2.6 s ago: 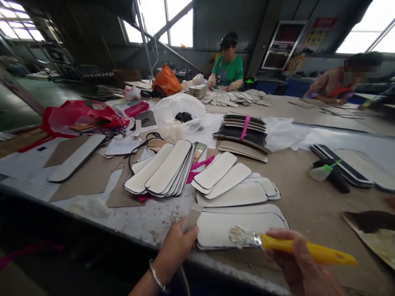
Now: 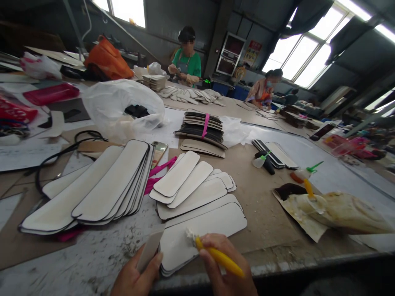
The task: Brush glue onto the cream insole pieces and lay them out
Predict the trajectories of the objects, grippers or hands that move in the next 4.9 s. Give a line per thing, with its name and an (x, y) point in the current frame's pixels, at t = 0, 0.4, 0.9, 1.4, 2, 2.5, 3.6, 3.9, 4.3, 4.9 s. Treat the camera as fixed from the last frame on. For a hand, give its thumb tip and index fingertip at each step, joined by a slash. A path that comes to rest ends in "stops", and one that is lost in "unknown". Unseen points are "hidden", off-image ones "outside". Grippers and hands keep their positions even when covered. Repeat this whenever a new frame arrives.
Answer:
yellow-handled glue brush: (214, 253) (221, 244) (240, 233) (248, 232) (258, 224) (274, 224) (200, 260) (208, 263) (252, 241) (192, 225)
bundle of pale fabric strips: (149, 251) (150, 250) (151, 249) (151, 251) (152, 251) (152, 250) (151, 263) (161, 270) (159, 286) (148, 246)
single pale fabric strip: hidden hidden hidden hidden hidden hidden (173, 254) (193, 242) (233, 230) (202, 250)
left hand: (163, 249)/(158, 266) (163, 249)/(161, 262) (163, 249)/(158, 268) (164, 249)/(164, 260) (164, 251)/(165, 253) (165, 250)/(163, 257) (173, 264)/(173, 273) (182, 272)/(183, 272) (176, 285)/(166, 282) (166, 248)/(156, 264)
right hand: (208, 251)/(203, 243) (209, 242)/(205, 238) (229, 231)/(227, 227) (242, 227)/(238, 222) (255, 223)/(252, 220) (264, 220)/(261, 215) (181, 251)/(183, 256) (193, 249)/(194, 255) (234, 232)/(232, 231) (182, 237)/(191, 239)

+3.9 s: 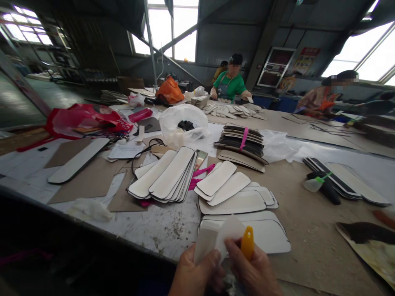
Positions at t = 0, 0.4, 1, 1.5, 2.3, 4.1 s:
yellow-handled glue brush: (244, 257) (294, 255) (228, 225) (222, 226) (291, 241) (305, 237)
bundle of pale fabric strips: (204, 245) (201, 260) (192, 228) (192, 226) (195, 228) hidden
single pale fabric strip: (230, 234) (271, 239) (237, 250) (240, 252) (238, 238) (239, 242)
left hand: (222, 250)/(220, 258) (215, 263)/(205, 261) (205, 234)/(197, 244) (204, 233)/(197, 247) (207, 232)/(199, 244) unknown
right hand: (231, 237)/(230, 248) (272, 238)/(270, 241) (218, 232)/(226, 237) (216, 231)/(220, 236) (277, 238)/(281, 246) (287, 226)/(289, 236)

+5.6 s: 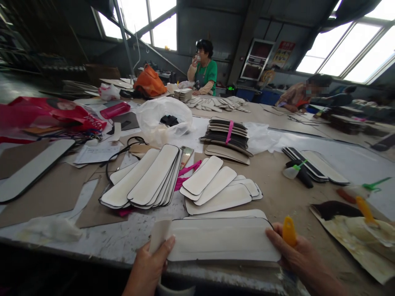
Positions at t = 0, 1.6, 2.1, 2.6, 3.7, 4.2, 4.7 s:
yellow-handled glue brush: (289, 248) hidden (284, 253) (286, 254) (280, 244) (293, 244) (283, 245)
cream insole piece with dark edge: (222, 240) (222, 247) (214, 243) (217, 249) (221, 241) (218, 236) (224, 236)
single pale fabric strip: (222, 248) (221, 258) (215, 252) (219, 258) (222, 249) (221, 244) (224, 244)
left hand: (174, 236)/(171, 245) (171, 231)/(175, 230) unknown

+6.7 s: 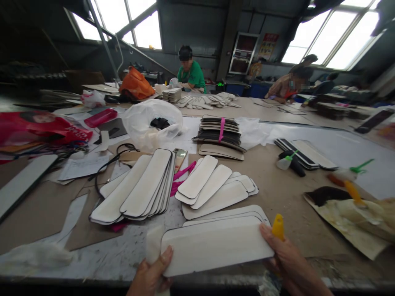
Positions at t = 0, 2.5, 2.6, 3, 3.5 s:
yellow-handled glue brush: (276, 247) outside (393, 207) (354, 217) (287, 233)
cream insole piece with dark edge: (216, 246) (200, 172) stops
bundle of pale fabric strips: (154, 245) hidden hidden hidden (177, 235)
right hand: (262, 225)/(265, 243) (383, 200)/(385, 202) (378, 204)/(380, 205) unknown

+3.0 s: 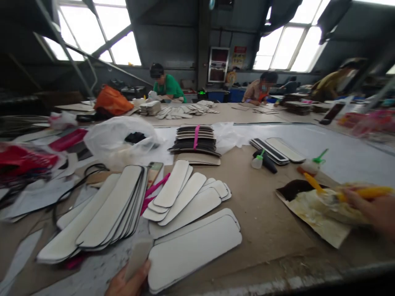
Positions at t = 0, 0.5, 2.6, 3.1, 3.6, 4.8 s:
yellow-handled glue brush: (304, 207) (241, 237) (226, 249) (231, 262) (206, 271) hidden
bundle of pale fabric strips: hidden (134, 262) hidden hidden (125, 262) hidden

